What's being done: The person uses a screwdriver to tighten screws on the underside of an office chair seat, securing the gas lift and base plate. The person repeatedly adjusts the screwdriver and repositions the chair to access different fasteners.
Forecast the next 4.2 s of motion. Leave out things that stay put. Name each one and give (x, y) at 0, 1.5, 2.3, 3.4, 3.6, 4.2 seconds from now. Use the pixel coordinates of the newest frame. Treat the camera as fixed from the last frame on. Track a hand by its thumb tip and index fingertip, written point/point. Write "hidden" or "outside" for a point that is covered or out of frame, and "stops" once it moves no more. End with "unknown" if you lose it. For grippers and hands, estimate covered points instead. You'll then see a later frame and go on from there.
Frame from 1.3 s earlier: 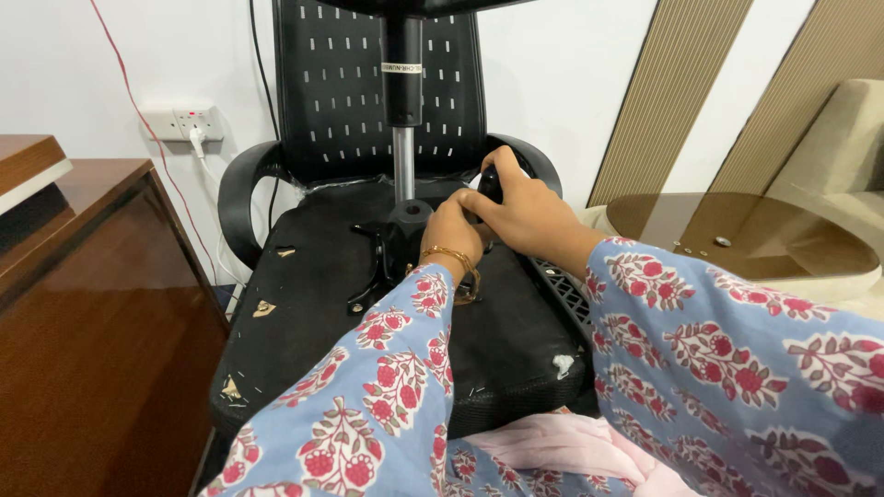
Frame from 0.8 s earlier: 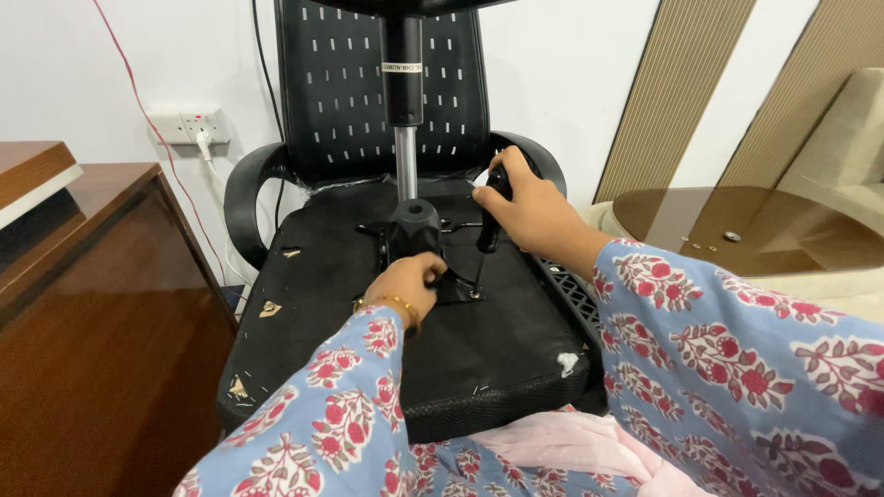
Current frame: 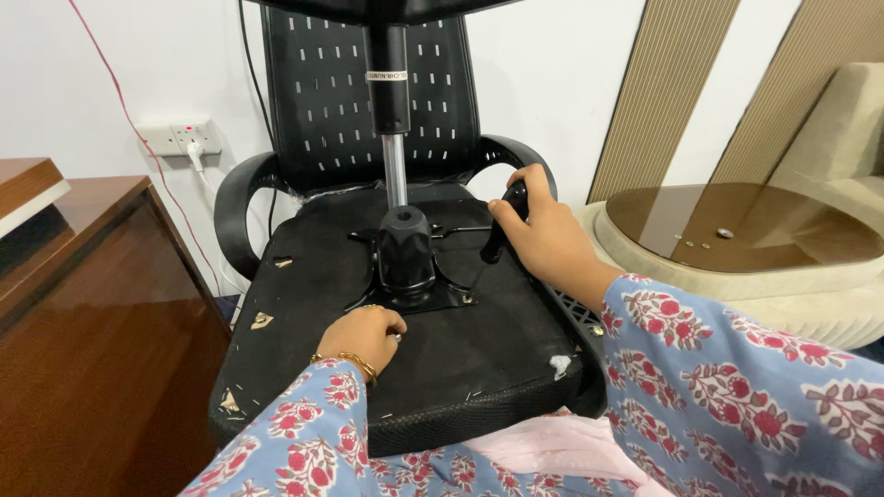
black-handled screwdriver: (497, 240) (628, 213) (614, 222) (581, 239) (495, 262) (500, 264)
left hand: (392, 335)/(400, 330) (542, 263)/(536, 257) (546, 271)/(545, 267) (518, 245)/(520, 249) (527, 285)/(508, 271) (529, 296)/(529, 284)
right hand: (494, 204)/(516, 185) (669, 165)/(691, 168) (653, 176)/(669, 180) (566, 234)/(598, 224) (529, 291)/(547, 273) (556, 310)/(581, 300)

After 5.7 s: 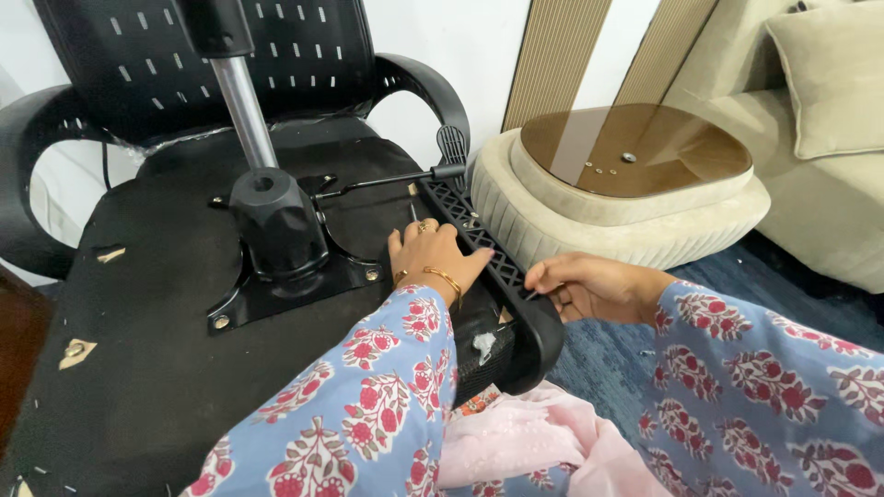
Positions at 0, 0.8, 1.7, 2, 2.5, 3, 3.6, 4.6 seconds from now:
black plastic armrest with lattice bracket: (514, 287) (514, 287) (514, 287) (510, 293) (503, 289) (511, 298) (527, 293) (552, 302)
small metal bolt: (530, 294) (516, 294) (519, 297) (518, 273) (450, 224) (481, 219) (475, 202) (439, 203)
left hand: (491, 252)/(450, 238) (492, 266)/(454, 257) (496, 268)/(453, 255) (510, 284)/(496, 258) (456, 223)/(463, 226) (482, 225)/(477, 226) (480, 206)/(480, 208) (447, 200)/(453, 198)
right hand: (541, 280)/(532, 286) (523, 286)/(529, 286) (519, 283)/(528, 291) (518, 254)/(524, 268) (483, 264)/(508, 241) (486, 288)/(506, 271) (499, 284)/(516, 277) (546, 293)/(558, 297)

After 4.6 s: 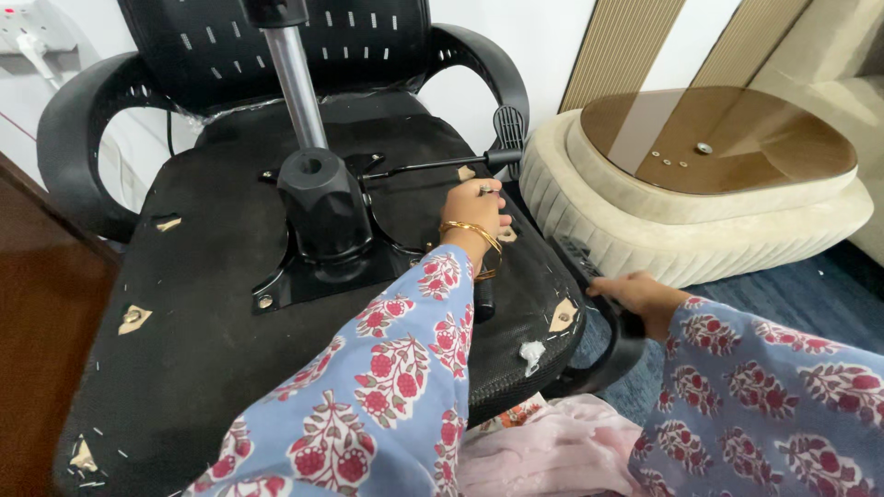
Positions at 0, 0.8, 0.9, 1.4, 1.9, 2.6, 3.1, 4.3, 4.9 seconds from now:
black plastic armrest with lattice bracket: (601, 304) (569, 381) (569, 381) hidden hidden hidden hidden hidden hidden
small metal bolt: (486, 191) (525, 208) (532, 214) (557, 301) (553, 309) (557, 306) hidden (558, 306) (559, 297)
left hand: (495, 188)/(502, 185) (527, 214)/(524, 193) (534, 223)/(529, 199) (553, 249)/(551, 246) (539, 246)/(540, 248) (535, 246)/(538, 249) (534, 244)/(538, 248) (533, 246)/(537, 248) (523, 236)/(529, 234)
right hand: (593, 293)/(605, 297) (537, 212)/(526, 212) (546, 216)/(535, 224) (563, 281)/(564, 287) (554, 305)/(567, 300) (542, 302)/(577, 296) (547, 317)/(569, 305) (539, 299)/(595, 315) (540, 288)/(564, 280)

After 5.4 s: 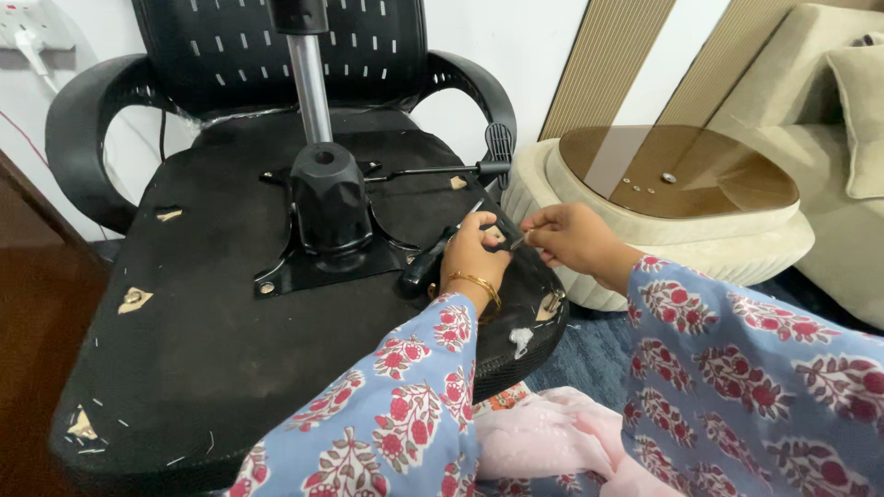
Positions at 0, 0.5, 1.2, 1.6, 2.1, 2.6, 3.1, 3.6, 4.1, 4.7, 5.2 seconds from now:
black-handled screwdriver: (435, 253) (435, 253) (435, 253) (435, 253) (435, 253) (436, 281) (568, 157) (623, 183) (614, 186) (601, 167) (589, 187)
small metal bolt: (519, 240) (506, 234) (500, 228) (496, 234) (498, 221) (503, 230) (503, 230) (503, 230) (503, 230) hidden hidden
left hand: (509, 256)/(493, 221) (506, 250)/(489, 229) (503, 251)/(490, 232) (506, 250)/(494, 231) (501, 251)/(492, 226) (400, 245)/(410, 228) (506, 273)/(505, 254) (556, 286)/(554, 280) (552, 292)/(550, 290) (583, 241)/(568, 220) (590, 238)/(574, 217)
right hand: (529, 238)/(523, 234) (516, 235)/(513, 227) (498, 240)/(508, 220) (499, 239)/(518, 238) (494, 239)/(483, 216) (463, 287)/(432, 258) (558, 134)/(592, 122) (624, 137)/(660, 140) (608, 150)/(642, 152) (578, 171)/(622, 147) (573, 163)/(578, 134)

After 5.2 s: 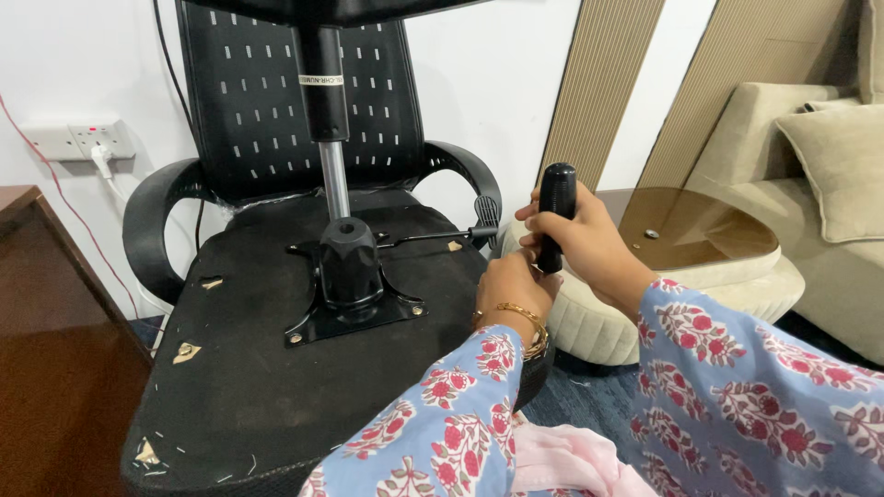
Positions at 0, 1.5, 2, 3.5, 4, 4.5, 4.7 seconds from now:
left hand: (559, 278)/(546, 263) (565, 270)/(534, 254) (564, 265)/(540, 254) (570, 270)/(531, 243) (570, 264)/(546, 255) (567, 277)/(547, 258) (575, 271)/(543, 252)
right hand: (536, 220)/(539, 198) (524, 237)/(564, 210) (533, 243)/(540, 220) (527, 229)/(559, 211) (542, 235)/(571, 204) (546, 230)/(555, 205) (543, 235)/(560, 222)

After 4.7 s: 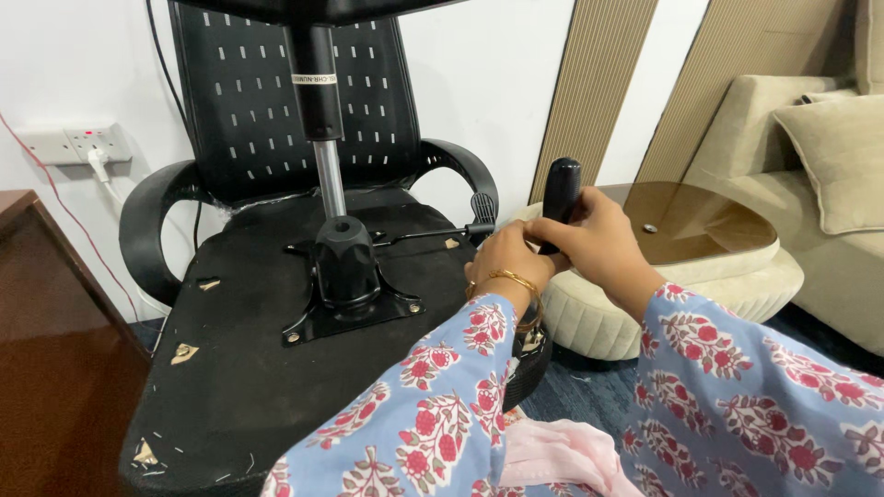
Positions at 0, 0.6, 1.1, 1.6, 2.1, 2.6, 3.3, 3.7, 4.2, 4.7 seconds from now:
black-handled screwdriver: (555, 221) (553, 219) (556, 221) (547, 219) (537, 232) (545, 233) (560, 233) (566, 233) (562, 233) (549, 237)
left hand: (570, 264)/(538, 246) (572, 257)/(542, 250) (571, 259)/(541, 251) (568, 260)/(533, 239) (561, 254)/(525, 224) (558, 270)/(518, 217) (581, 271)/(529, 224) (571, 272)/(545, 251) (578, 269)/(546, 251) (568, 264)/(537, 248)
right hand: (538, 228)/(554, 215) (532, 231)/(573, 212) (533, 215)/(578, 189) (523, 226)/(553, 199) (535, 242)/(536, 190) (541, 228)/(547, 184) (545, 229)/(553, 208) (539, 230)/(565, 204) (537, 218)/(561, 206) (535, 223)/(549, 200)

